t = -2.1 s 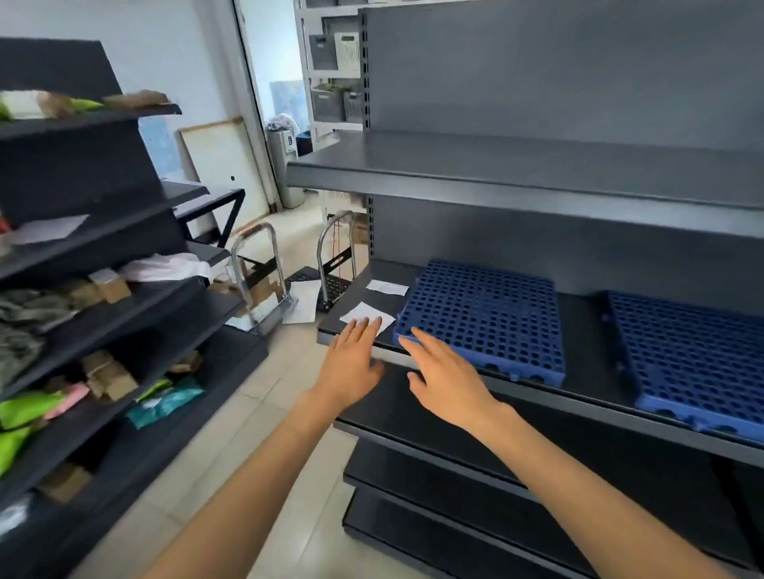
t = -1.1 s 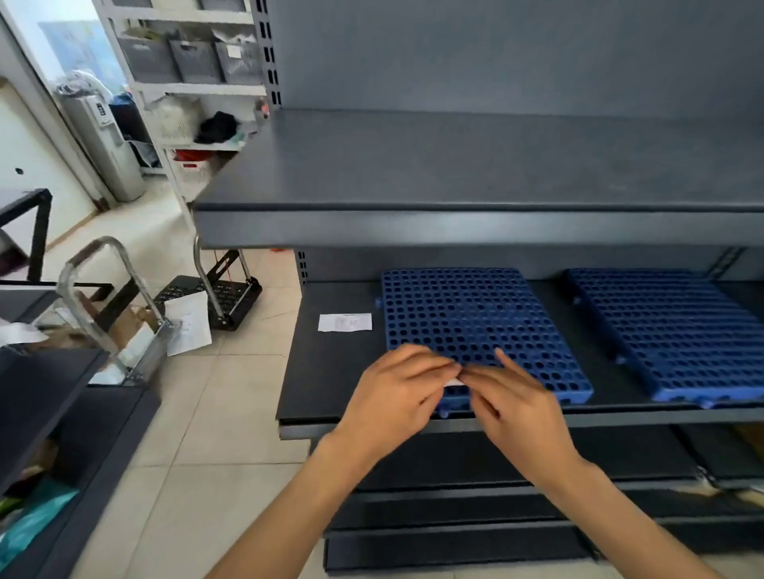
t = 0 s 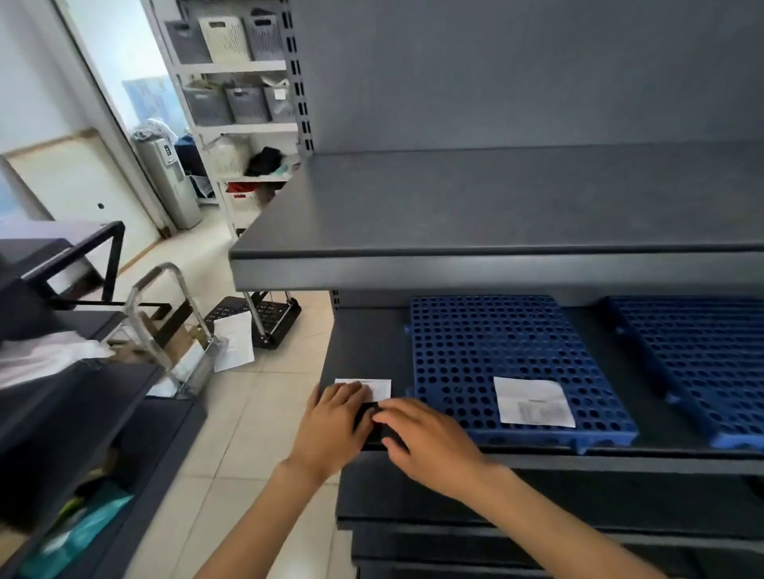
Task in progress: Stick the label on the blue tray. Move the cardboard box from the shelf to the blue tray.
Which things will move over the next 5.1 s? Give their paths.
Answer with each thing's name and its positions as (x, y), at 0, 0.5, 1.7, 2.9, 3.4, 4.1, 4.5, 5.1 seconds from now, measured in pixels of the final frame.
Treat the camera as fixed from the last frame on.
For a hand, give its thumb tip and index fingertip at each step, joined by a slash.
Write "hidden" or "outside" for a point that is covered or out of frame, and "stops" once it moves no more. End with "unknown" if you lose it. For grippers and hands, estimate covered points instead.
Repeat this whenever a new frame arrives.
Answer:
narrow white paper label: (364, 389) (350, 454) outside outside stops
cardboard box with white label: hidden hidden outside outside outside outside (728, 458) (466, 324)
cardboard box with white label: hidden hidden outside outside outside outside outside (581, 313)
left hand: (371, 414)/(369, 399) (327, 479)/(347, 462) outside outside outside outside outside/(744, 432) (529, 334)/(481, 312)
right hand: (385, 432)/(374, 407) (368, 504)/(354, 473) outside outside outside outside outside (528, 344)/(532, 303)

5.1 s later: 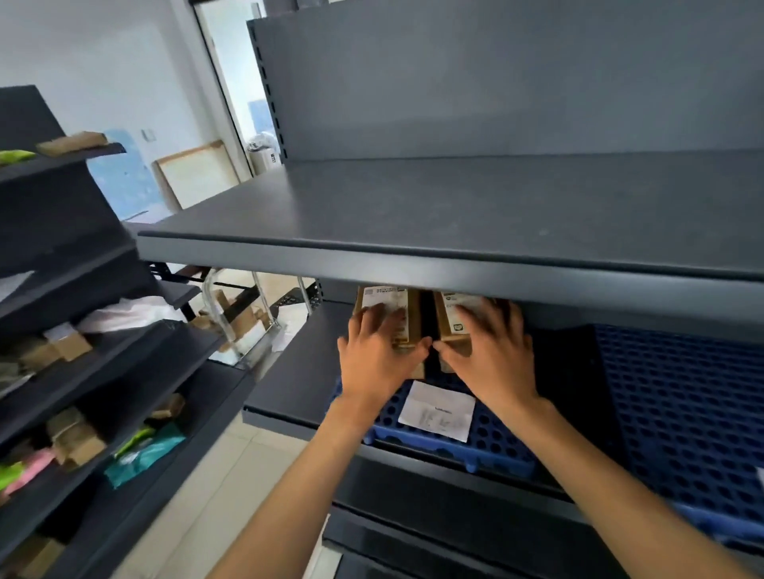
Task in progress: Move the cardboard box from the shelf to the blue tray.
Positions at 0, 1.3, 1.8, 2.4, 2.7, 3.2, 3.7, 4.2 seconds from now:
cardboard box with white label: (388, 322) (401, 309) stops
cardboard box with white label: (468, 322) (507, 341) (490, 320) stops
left hand: (429, 338)/(400, 312) (475, 316)/(470, 301) outside unknown
right hand: (437, 349)/(459, 312) (487, 351)/(501, 305) outside unknown

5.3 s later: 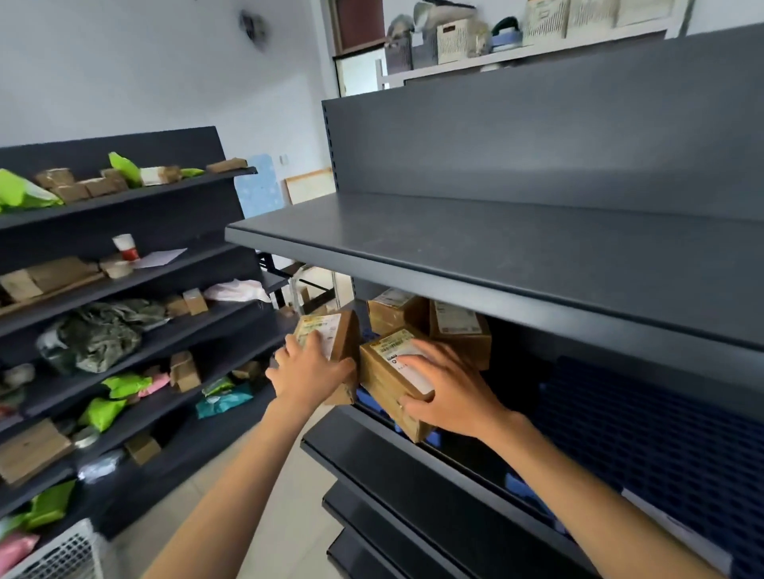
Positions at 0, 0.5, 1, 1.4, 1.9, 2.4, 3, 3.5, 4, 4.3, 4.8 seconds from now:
cardboard box with yellow-green taped label: (326, 350) (343, 337) stops
taped cardboard box with label: (402, 378) (403, 367) (419, 371) stops
small cardboard box with white label: hidden hidden hidden hidden hidden hidden outside (439, 488) (595, 400) (586, 401) (579, 380)
small cardboard box with white label: hidden hidden hidden hidden hidden hidden hidden (616, 565) (701, 448) (697, 436) (724, 429)
left hand: (354, 358)/(317, 334) (361, 314)/(344, 304) (567, 413)/(562, 365) unknown
right hand: (404, 398)/(400, 353) (390, 388)/(400, 342) (601, 489)/(627, 443) unknown

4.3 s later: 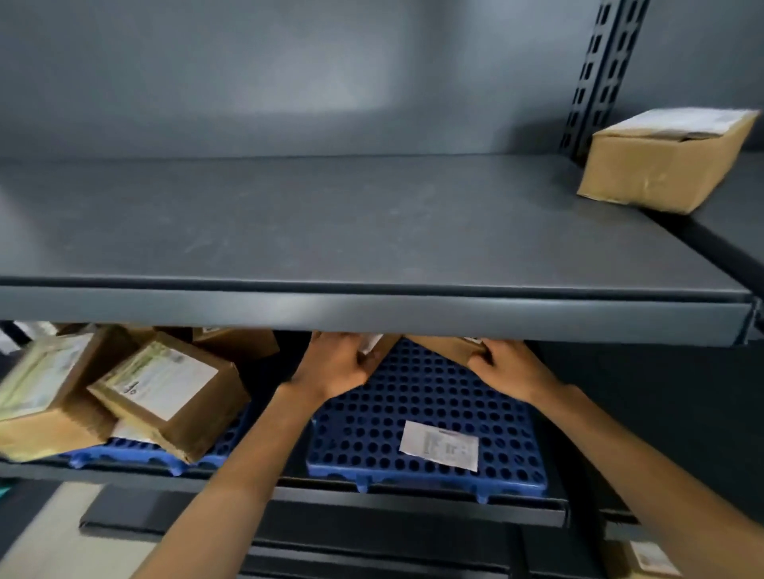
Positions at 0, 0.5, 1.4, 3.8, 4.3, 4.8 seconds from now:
small cardboard box with white label: (372, 350) (353, 334) stops
slim cardboard box with white label: outside outside outside outside (378, 370) (399, 353)
slim cardboard box with white label: outside outside outside outside (504, 350) (485, 346)
left hand: (386, 347)/(378, 345) (457, 383)/(469, 356) outside outside (441, 417)/(372, 356) (418, 307)/(388, 293)
right hand: (473, 356)/(480, 355) (507, 403)/(511, 355) outside outside (505, 392)/(511, 336) (433, 320)/(444, 317)

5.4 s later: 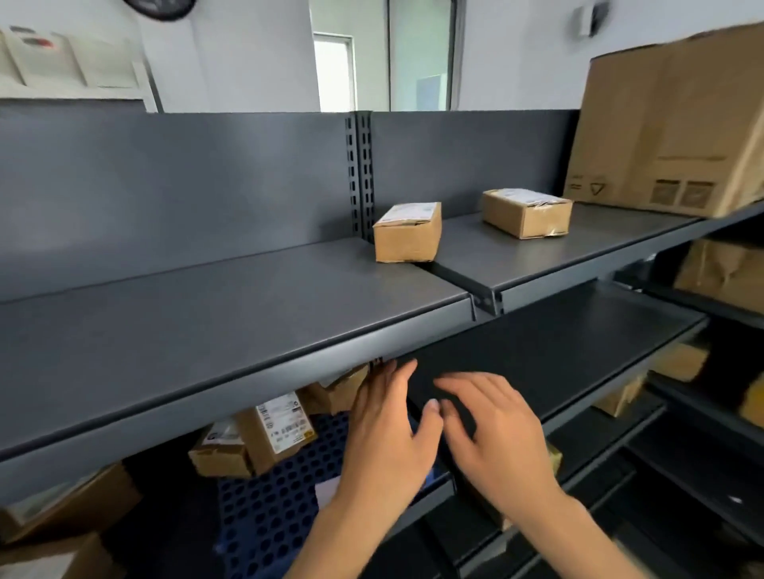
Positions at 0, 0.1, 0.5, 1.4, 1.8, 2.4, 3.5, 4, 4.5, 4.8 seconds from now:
slim cardboard box with yellow-cornered label: (490, 547) (490, 547) (490, 547) (490, 547) (490, 547) (499, 541) (566, 531) (615, 545) outside (376, 576)
slim cardboard box with yellow-cornered label: (539, 514) (539, 514) (539, 514) (539, 514) (539, 514) hidden (607, 501) (644, 489) (607, 522) (496, 463)
left hand: (435, 396)/(415, 350) (476, 385)/(461, 339) (713, 337)/(696, 304) (658, 503)/(649, 496) (572, 505)/(553, 499) (512, 509)/(518, 512) (608, 528)/(573, 505) (690, 528)/(620, 518) outside (450, 551)/(365, 562)
right hand: (447, 404)/(436, 385) (490, 390)/(478, 368) (750, 368)/(723, 344) (679, 492)/(663, 484) (592, 496)/(578, 490) (515, 508)/(513, 492) (618, 522)/(604, 494) (701, 545)/(646, 490) (666, 575)/(593, 485) (527, 489)/(484, 423)

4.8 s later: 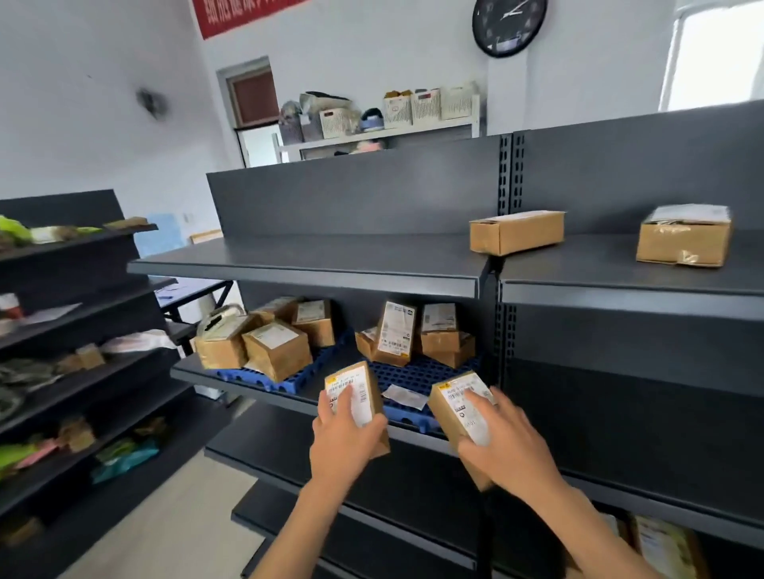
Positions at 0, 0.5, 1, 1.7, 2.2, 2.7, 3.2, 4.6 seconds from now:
cardboard box with white label: (277, 310) (277, 310) (277, 310) (277, 310) (277, 310) (277, 310) (269, 327) (269, 325)
cardboard box with white label: (314, 321) (314, 321) (314, 321) (314, 321) (314, 321) (314, 321) (302, 333) (298, 330)
cardboard box with yellow-green taped label: (224, 340) (224, 340) (223, 326) (234, 336) (234, 302) (274, 307) stops
taped cardboard box with label: (277, 350) (277, 350) (278, 348) (282, 349) (315, 311) (328, 311) (319, 312) (314, 313)
slim cardboard box with yellow-cornered label: (357, 407) (361, 373) stops
slim cardboard box with yellow-cornered label: (467, 420) (428, 369) (377, 357) stops
left hand: (380, 411)/(346, 383) (355, 354)/(342, 351) (222, 326)/(216, 317) (222, 343)/(205, 328) (224, 303)/(211, 288) (254, 309)/(251, 290) (254, 309)/(263, 308) (256, 310)/(264, 295)
right hand: (460, 437)/(468, 384) (422, 390)/(422, 376) (255, 346)/(273, 319) (250, 356)/(258, 327) (280, 305)/(306, 293) (300, 304)/(325, 301) (285, 309)/(306, 308) (283, 304)/(303, 301)

